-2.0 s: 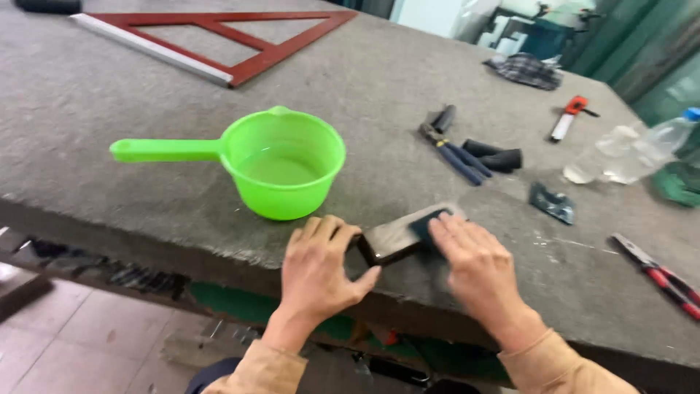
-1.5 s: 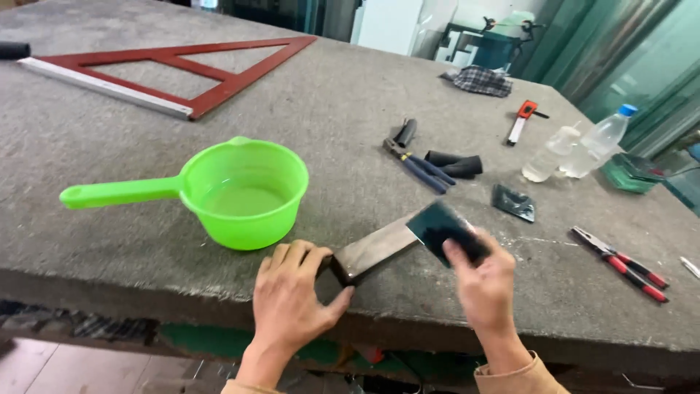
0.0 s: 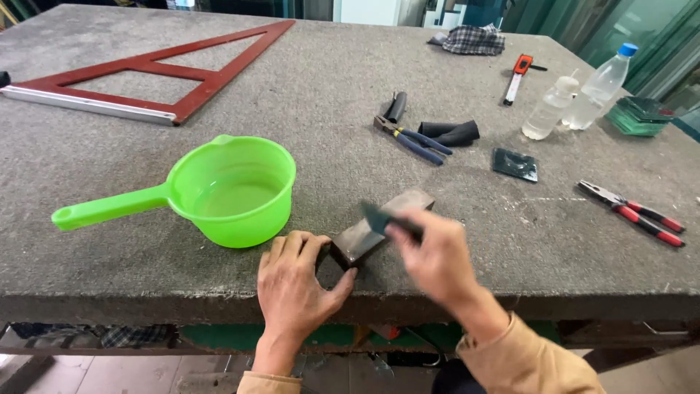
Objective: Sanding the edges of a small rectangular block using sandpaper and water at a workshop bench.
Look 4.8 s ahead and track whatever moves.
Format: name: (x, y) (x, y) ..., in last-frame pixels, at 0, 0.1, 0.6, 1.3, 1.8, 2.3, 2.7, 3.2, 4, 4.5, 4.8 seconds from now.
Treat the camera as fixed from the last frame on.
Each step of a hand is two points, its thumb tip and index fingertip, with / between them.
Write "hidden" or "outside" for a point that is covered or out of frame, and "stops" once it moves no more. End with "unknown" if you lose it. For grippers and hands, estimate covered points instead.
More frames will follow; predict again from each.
dark green glass square: (388, 222) (419, 204) (355, 169) (259, 183) (239, 141) (416, 207) (403, 216) (406, 222) (436, 202) (389, 239) (387, 241)
left hand: (352, 271)/(327, 247) (352, 273)/(327, 247) (353, 271)/(325, 247) (325, 243)/(322, 248) (350, 273)/(326, 247) (357, 270)/(325, 245) (358, 271)/(326, 247) (356, 273)/(326, 249) (346, 276)/(330, 246) stops
right hand: (389, 233)/(384, 213) (414, 201)/(422, 197) (343, 170)/(346, 164) (246, 187)/(254, 172) (241, 132)/(258, 133) (425, 197)/(420, 193) (405, 223)/(408, 197) (414, 234)/(416, 222) (441, 209)/(441, 197) (424, 253)/(388, 252) (422, 252)/(391, 246)

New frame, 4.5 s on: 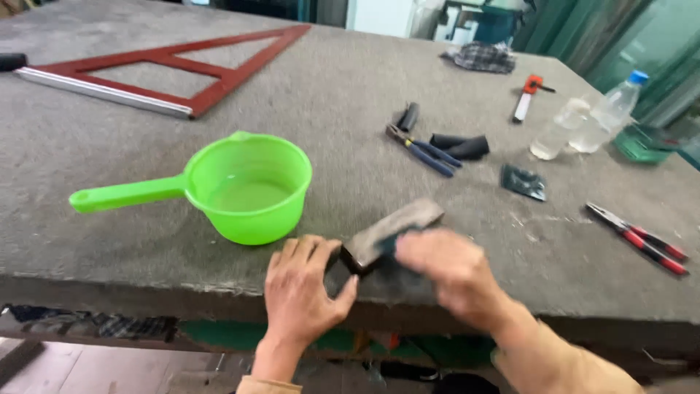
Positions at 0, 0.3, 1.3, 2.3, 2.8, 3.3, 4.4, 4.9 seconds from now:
dark green glass square: (400, 244) (398, 246) (426, 232) (429, 228) (414, 235) (431, 228) (271, 198) (279, 187)
left hand: (354, 280)/(337, 250) (359, 280)/(341, 249) (375, 261)/(344, 229) (366, 273)/(347, 236) (365, 273)/(346, 237) (373, 270)/(347, 238) (351, 241)/(349, 239) unknown
right hand: (435, 261)/(399, 256) (433, 259)/(402, 251) (432, 230)/(435, 217) (448, 249)/(419, 230) (453, 257)/(417, 230) (444, 245)/(425, 220) (277, 218)/(278, 202) (288, 202)/(278, 177)

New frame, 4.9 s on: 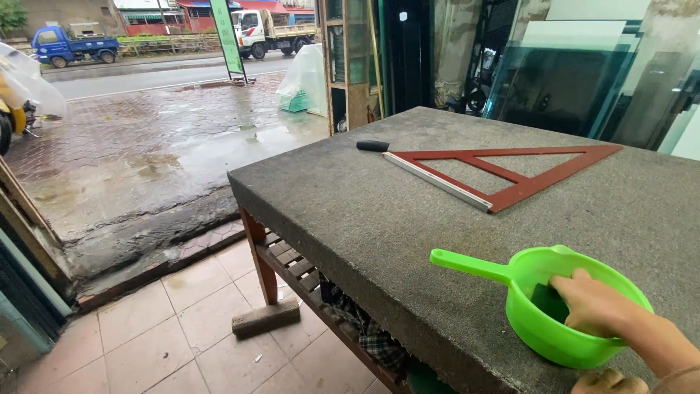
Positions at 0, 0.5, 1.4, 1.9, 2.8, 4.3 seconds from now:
dark green glass square: (551, 303) (560, 288) outside outside outside outside
right hand: (559, 324)/(552, 292) (559, 281)/(571, 272) outside outside outside outside

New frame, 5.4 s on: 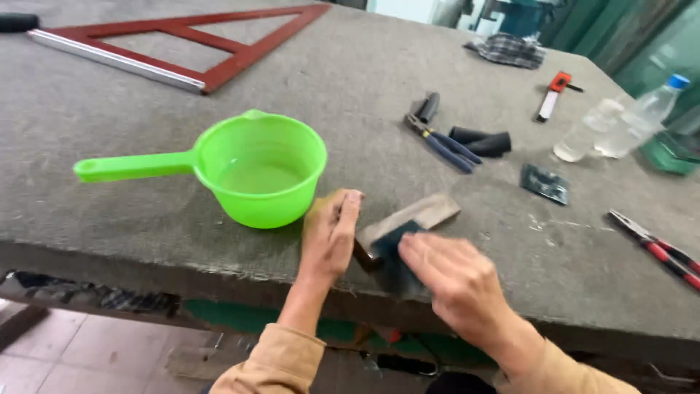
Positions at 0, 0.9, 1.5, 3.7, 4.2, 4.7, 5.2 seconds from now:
dark green glass square: (398, 245) (399, 246) (450, 221) hidden hidden (437, 213) (437, 225)
left hand: (356, 192)/(351, 219) (359, 189)/(350, 219) (354, 188)/(362, 208) unknown
right hand: (444, 259)/(410, 239) (445, 255)/(409, 235) (463, 232)/(450, 219) (428, 228)/(421, 212) unknown

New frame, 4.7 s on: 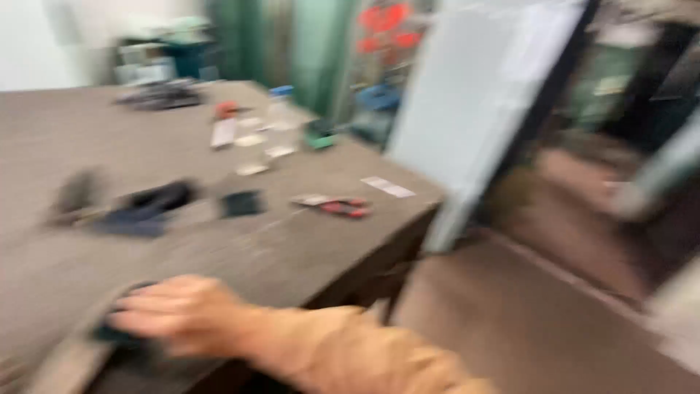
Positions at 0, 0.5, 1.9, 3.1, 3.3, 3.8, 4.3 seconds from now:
dark green glass square: (129, 317) (117, 340) (123, 326) (117, 368) (142, 324) (108, 386) (89, 363)
right hand: (154, 338)/(127, 334) (171, 321)/(128, 333) (148, 351)/(117, 348) (170, 353)/(116, 369) (155, 319)/(145, 324) (97, 362)/(96, 369) (93, 379)/(69, 370)

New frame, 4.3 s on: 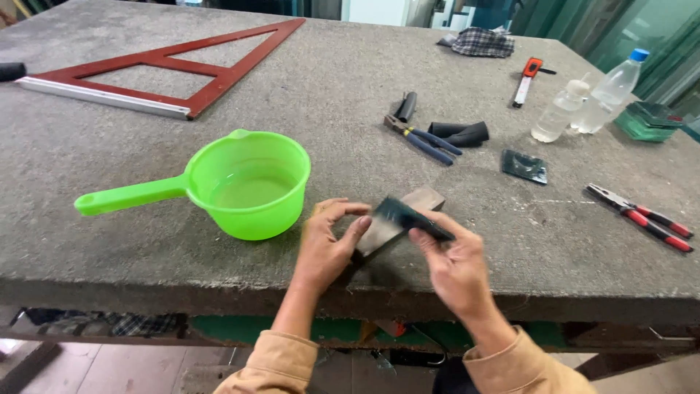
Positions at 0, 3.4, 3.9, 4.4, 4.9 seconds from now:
dark green glass square: (411, 220) hidden (424, 213) (415, 211) (418, 200)

